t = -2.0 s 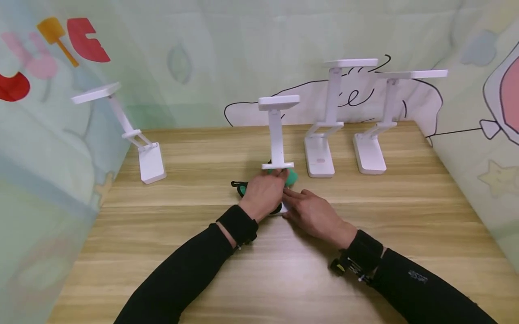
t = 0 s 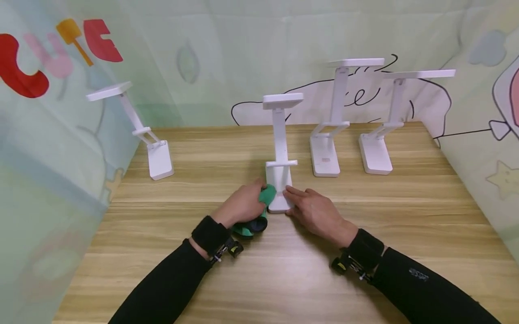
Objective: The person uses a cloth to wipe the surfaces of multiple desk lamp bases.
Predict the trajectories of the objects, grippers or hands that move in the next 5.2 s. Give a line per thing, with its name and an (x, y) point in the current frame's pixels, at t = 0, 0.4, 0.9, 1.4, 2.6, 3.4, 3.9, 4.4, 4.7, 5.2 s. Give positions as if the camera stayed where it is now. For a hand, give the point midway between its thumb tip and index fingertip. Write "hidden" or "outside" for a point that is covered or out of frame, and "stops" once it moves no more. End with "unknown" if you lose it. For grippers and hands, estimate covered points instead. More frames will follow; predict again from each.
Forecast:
green cloth with black trim: (261, 216) (269, 216) (264, 215) (251, 199) (255, 200) (256, 200) (256, 200) (255, 196) (265, 198) (279, 190)
white folding desk lamp: (281, 153) (281, 153) (281, 153) (282, 153) (284, 133) (283, 123) stops
left hand: (272, 194) (273, 216) (268, 213) (251, 198) (256, 199) (256, 199) (256, 199) (258, 193) (269, 180) (279, 170)
right hand: (292, 201) (292, 201) (292, 201) (293, 201) (294, 180) (294, 172) (293, 170) (297, 171) (292, 175) (282, 178)

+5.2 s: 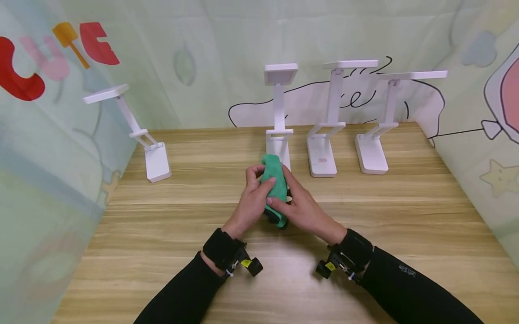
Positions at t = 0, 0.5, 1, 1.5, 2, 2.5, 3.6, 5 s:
green cloth with black trim: (276, 190) (290, 183) (296, 188) (295, 192) (296, 193) (297, 194) (301, 192) (305, 190)
white folding desk lamp: (137, 131) (137, 131) (137, 131) (136, 130) (137, 130) (144, 133) (185, 143) (256, 173)
left hand: (276, 171) (262, 172) (198, 154) (177, 153) (171, 159) (180, 162) (216, 174) (269, 218)
right hand: (279, 179) (292, 175) (297, 181) (297, 185) (297, 187) (298, 187) (302, 186) (306, 184)

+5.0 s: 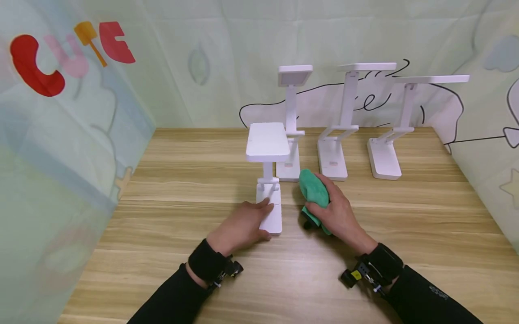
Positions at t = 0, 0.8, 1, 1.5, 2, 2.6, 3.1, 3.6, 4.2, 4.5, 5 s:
green cloth with black trim: (315, 193) (323, 196) (314, 206) (293, 206) (300, 202) (293, 206) (306, 201) (296, 204) (312, 197) (312, 194) (316, 201)
white folding desk lamp: (268, 175) (290, 180) (292, 177) stops
left hand: (277, 219) (286, 227) (289, 226) stops
right hand: (316, 187) (326, 192) (318, 202) (294, 206) (305, 205) (297, 204) (309, 202) (297, 203) (304, 177) (299, 181) (302, 182)

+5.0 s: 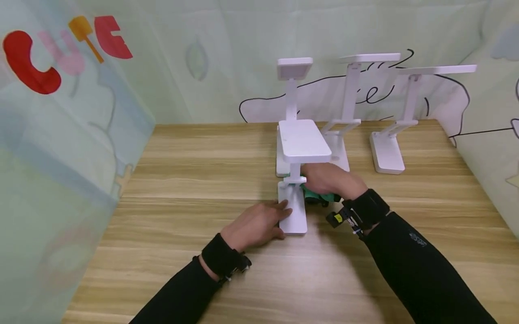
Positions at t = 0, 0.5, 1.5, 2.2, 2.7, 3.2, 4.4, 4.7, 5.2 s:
green cloth with black trim: (317, 197) (313, 204) (310, 203) (297, 197) (315, 194) (293, 190) (317, 209) (303, 198) (310, 215)
left hand: (293, 222) (293, 221) (293, 215) (293, 215) (293, 215) (294, 215) (293, 214) stops
right hand: (303, 178) (311, 182) (312, 182) (299, 198) (316, 200) (296, 199) (315, 208) (304, 197) (308, 217)

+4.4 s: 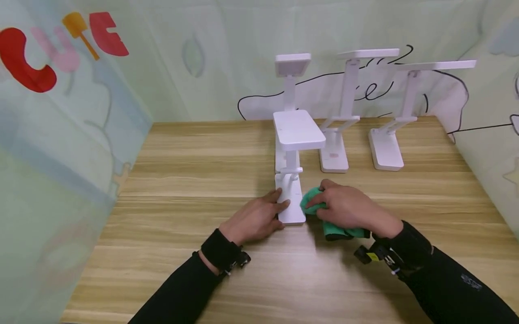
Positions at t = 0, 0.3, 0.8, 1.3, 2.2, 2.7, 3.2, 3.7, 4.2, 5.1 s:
green cloth with black trim: (316, 207) (301, 196) (309, 213) (292, 219) (310, 209) (313, 240) (295, 198) (303, 203) (316, 233) (263, 182)
left hand: (291, 212) (292, 212) (290, 209) (290, 208) (289, 210) (289, 209) (290, 210) (289, 210) (288, 211) (268, 186)
right hand: (314, 206) (303, 195) (307, 214) (297, 227) (311, 195) (310, 236) (298, 201) (303, 206) (309, 227) (297, 206)

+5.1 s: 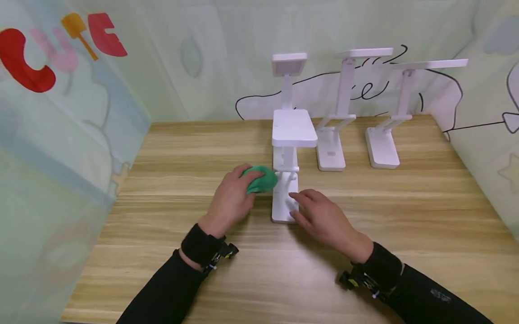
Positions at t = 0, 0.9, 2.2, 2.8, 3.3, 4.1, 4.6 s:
green cloth with black trim: (261, 181) (278, 187) (275, 199) (279, 207) (281, 210) (282, 210) (264, 202)
left hand: (266, 184) (276, 195) (277, 198) (286, 204) (280, 207) (280, 207) (272, 185)

